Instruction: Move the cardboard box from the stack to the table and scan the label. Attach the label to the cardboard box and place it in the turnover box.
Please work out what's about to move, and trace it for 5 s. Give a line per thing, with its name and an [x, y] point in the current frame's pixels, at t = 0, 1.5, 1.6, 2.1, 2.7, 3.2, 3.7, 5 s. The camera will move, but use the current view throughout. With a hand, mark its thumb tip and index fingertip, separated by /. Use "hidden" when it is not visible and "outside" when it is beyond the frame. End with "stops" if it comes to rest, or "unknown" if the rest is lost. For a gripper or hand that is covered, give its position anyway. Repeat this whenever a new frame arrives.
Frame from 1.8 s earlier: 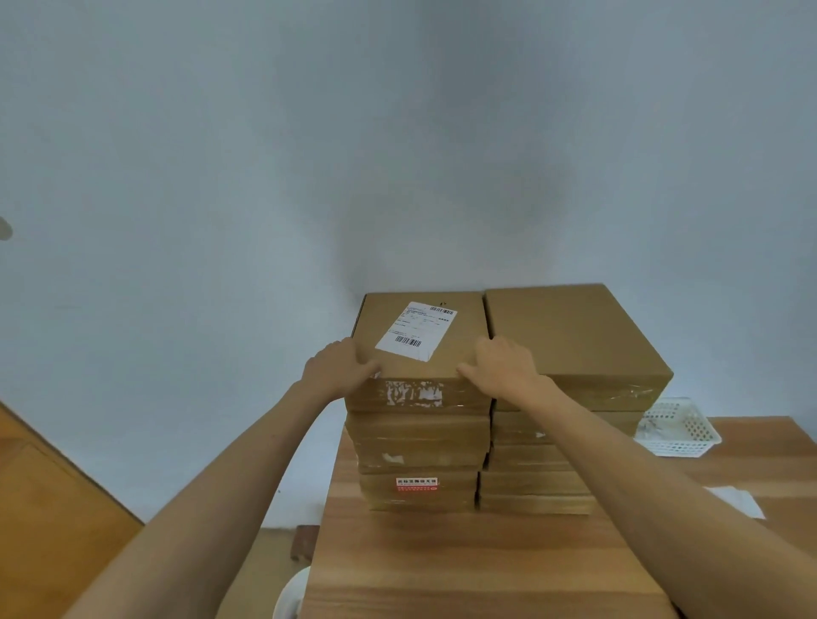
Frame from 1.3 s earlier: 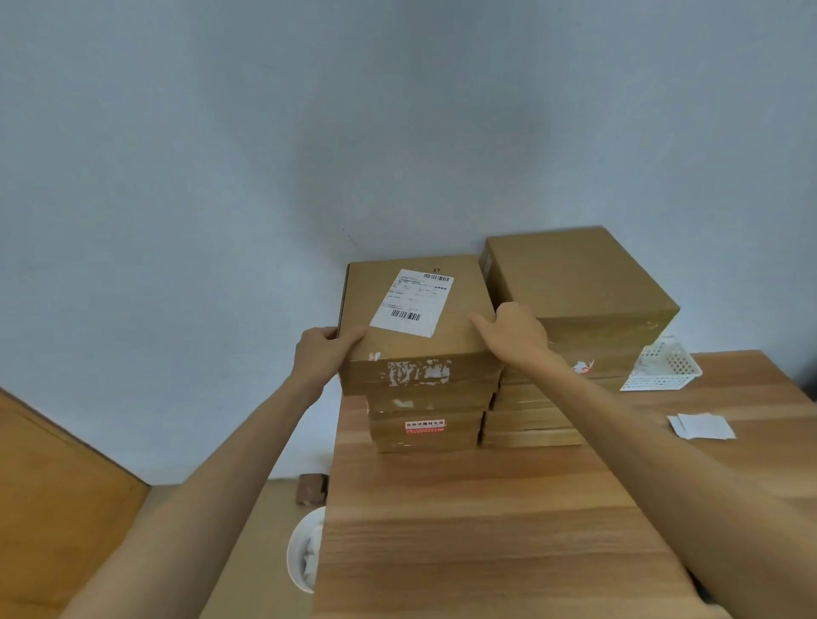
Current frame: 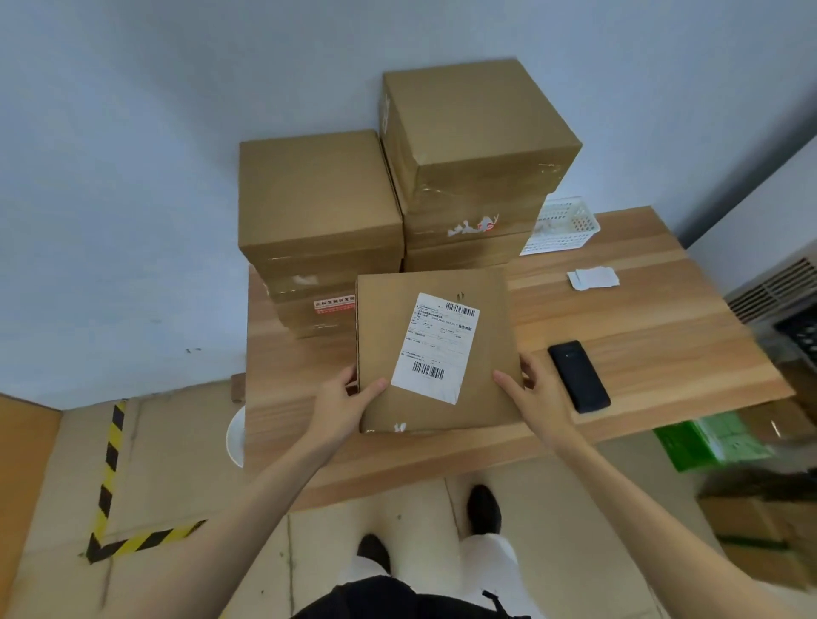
cardboard box with slanted shipping label: [437, 350] [498, 357] stops
black handheld scanner: [578, 375] [582, 355] [583, 356] [607, 343] [605, 352] [609, 357] [585, 373] [586, 380]
left hand: [383, 381]/[378, 366] [463, 385]/[446, 374] [463, 385]/[447, 374] [465, 384]/[449, 371] [465, 382]/[448, 371] [463, 384]/[449, 371] [463, 389]/[437, 370] [578, 277]/[568, 271]
right hand: [498, 376]/[505, 356] [554, 379]/[590, 385] [557, 379]/[593, 384] [580, 354]/[610, 360] [570, 356]/[598, 361] [584, 362]/[610, 371] [569, 373]/[591, 374] [604, 275]/[604, 265]

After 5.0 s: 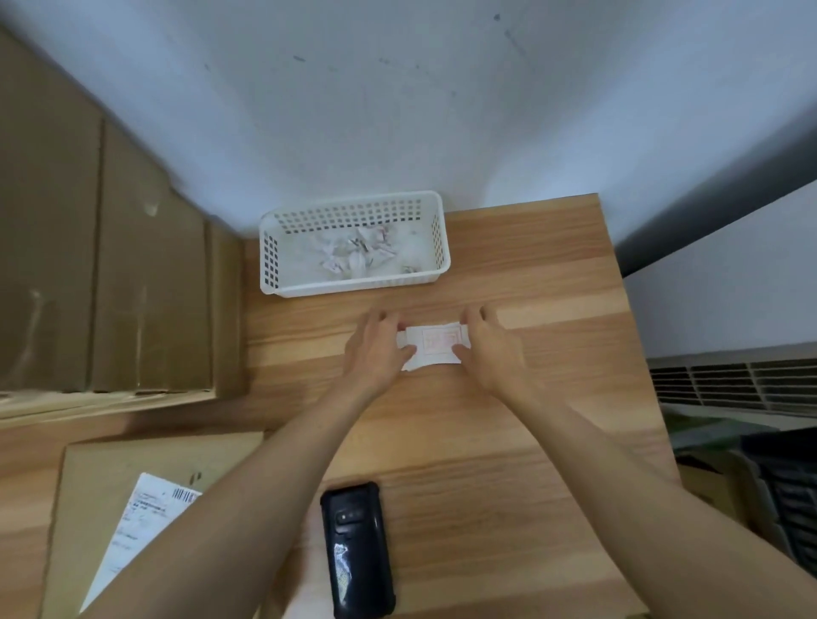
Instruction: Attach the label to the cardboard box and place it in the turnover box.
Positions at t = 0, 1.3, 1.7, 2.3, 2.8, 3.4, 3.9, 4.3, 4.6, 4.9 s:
white sticker label with red print: [434, 342] [280, 442] [367, 486] [441, 526] [551, 605] outside [474, 568] [337, 411] [257, 445] [298, 431]
white label backing paper: hidden hidden hidden hidden hidden [508, 415] [477, 413] [471, 343] [477, 279] [418, 245]
left hand: [410, 345]/[404, 326] [201, 473]/[214, 473] [264, 543]/[284, 514] [336, 585]/[356, 580] outside outside [438, 611]/outside [222, 474]/[234, 483] [226, 450]/[239, 451] [260, 442]/[268, 451]
right hand: [458, 343]/[467, 321] [389, 494]/[381, 504] [533, 551]/[517, 575] [608, 618]/outside outside outside [549, 577]/[546, 583] [551, 410]/[550, 424] [486, 298]/[477, 302] [422, 237]/[405, 247]

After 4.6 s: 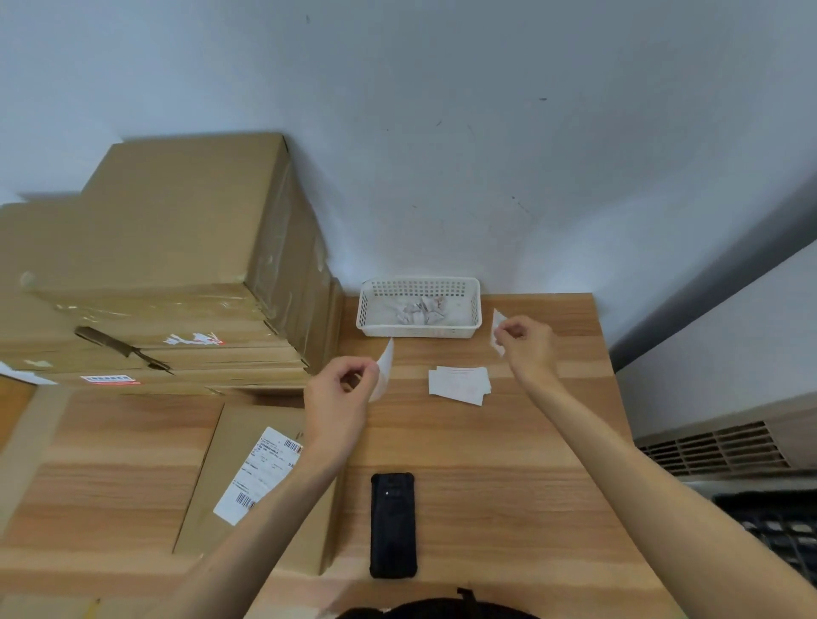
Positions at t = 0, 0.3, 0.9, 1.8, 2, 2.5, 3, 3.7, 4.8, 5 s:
cardboard box with slanted shipping label: [262, 482] [262, 482] [262, 482] [262, 482] [262, 482] [262, 482] [262, 482] [262, 482] [357, 502] [491, 583]
white sticker label with red print: [382, 370] [394, 370] [374, 357] [237, 474] [221, 508] [252, 559] [265, 554] [263, 554] outside outside
white label backing paper: [498, 332] [461, 311] [453, 306] [453, 306] [453, 306] [453, 306] [453, 306] [453, 306] hidden hidden
left hand: [371, 367]/[379, 366] [376, 379]/[382, 380] [365, 369]/[371, 370] [243, 461]/[243, 455] [234, 489]/[232, 492] [252, 543]/[248, 548] [266, 537]/[254, 543] [250, 557]/[236, 548] [286, 503]/[289, 456] [393, 554]/[396, 474]
right hand: [499, 333]/[494, 333] [466, 301]/[455, 305] [418, 305]/[427, 320] [301, 466]/[294, 475] [292, 498]/[278, 508] [313, 549]/[312, 559] [318, 540]/[337, 551] [308, 562]/[314, 555] [422, 561]/[447, 532] outside

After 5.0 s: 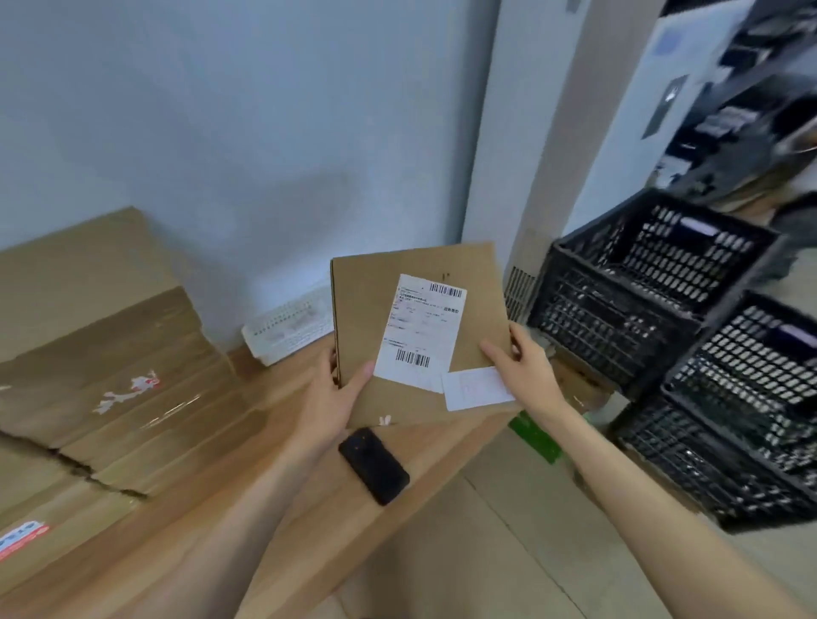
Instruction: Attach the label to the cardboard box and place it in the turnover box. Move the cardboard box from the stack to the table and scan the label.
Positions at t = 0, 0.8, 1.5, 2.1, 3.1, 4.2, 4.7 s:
cardboard box with slanted shipping label: [421, 334] outside outside [739, 410] [762, 398] hidden hidden
white sticker label with red print: [479, 388] outside outside [786, 437] [778, 434] hidden hidden
left hand: [371, 362]/[348, 340] outside/[809, 314] [787, 353]/[762, 336] [715, 394]/[683, 374] [762, 376]/[748, 368] [487, 263]/[448, 253] [115, 421]/[63, 419]
right hand: [484, 344]/[489, 327] outside outside [788, 439]/[793, 445] [816, 402]/[816, 409] [539, 241]/[525, 226] [247, 351]/[263, 325]

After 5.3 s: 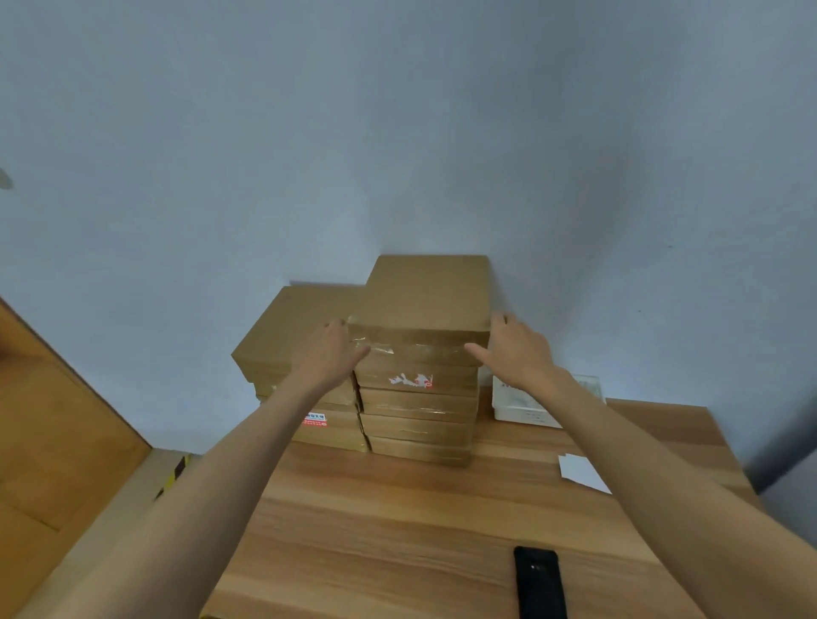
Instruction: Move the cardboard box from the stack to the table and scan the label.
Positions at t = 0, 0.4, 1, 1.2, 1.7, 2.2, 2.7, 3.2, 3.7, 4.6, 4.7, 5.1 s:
black handheld scanner: [540, 587] [540, 587] [540, 587] [540, 587] [540, 587] [540, 587] [540, 587] [540, 587] [540, 587] [538, 602] [537, 602] [520, 583]
cardboard box with handwritten note: [424, 301] [421, 302] [415, 281] [410, 309] [392, 321] [416, 294] [426, 444] [421, 508] [436, 543] stops
left hand: [368, 341]/[343, 325] [367, 339]/[365, 341] [353, 291]/[344, 265] [349, 286]/[341, 257] [322, 275]/[317, 273] [338, 305]/[330, 313] [363, 393]/[368, 373] [354, 494]/[360, 488] [389, 536]/[385, 524] stops
right hand: [465, 341]/[491, 329] [457, 346]/[479, 336] [455, 304]/[476, 279] [469, 286]/[498, 269] [473, 313]/[502, 303] [451, 337]/[463, 333] [467, 385]/[461, 374] [472, 499]/[485, 504] [480, 548]/[481, 553] [513, 595]/[557, 616] [512, 587]/[556, 607] [496, 561]/[528, 586]

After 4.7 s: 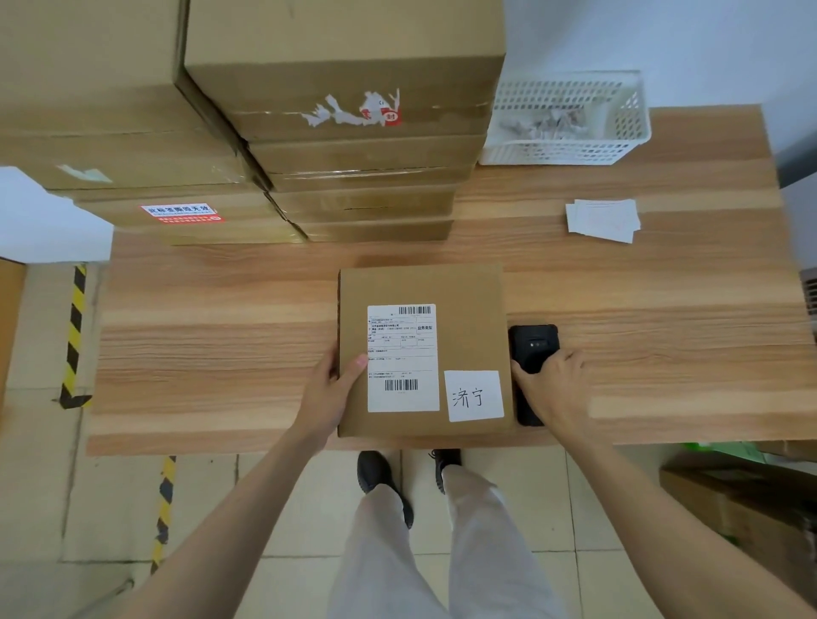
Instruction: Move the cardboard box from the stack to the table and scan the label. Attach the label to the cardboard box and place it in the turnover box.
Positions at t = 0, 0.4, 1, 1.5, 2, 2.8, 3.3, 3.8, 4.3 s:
black handheld scanner: [537, 371] [553, 396] [488, 434] [524, 406] [542, 360] stops
cardboard box with handwritten note: [424, 351] [424, 351] [424, 351] [424, 351] [414, 318] stops
white sticker label: [603, 219] [603, 219] [603, 219] [603, 219] [603, 219] [603, 219] [599, 218] [611, 207] [702, 145]
left hand: [363, 358]/[358, 340] [364, 357]/[358, 340] [364, 356]/[355, 339] [362, 351]/[355, 335] [354, 325]/[343, 318] [576, 241]/[565, 232] [589, 221]/[581, 197] [598, 192]/[598, 198] [689, 114]/[676, 138]
right hand: [511, 363]/[557, 372] [519, 375]/[563, 395] [441, 408]/[488, 405] [482, 387]/[526, 383] [515, 351]/[549, 366] [633, 240]/[643, 236] [623, 233]/[631, 213] [635, 201]/[637, 205] [767, 149]/[760, 157]

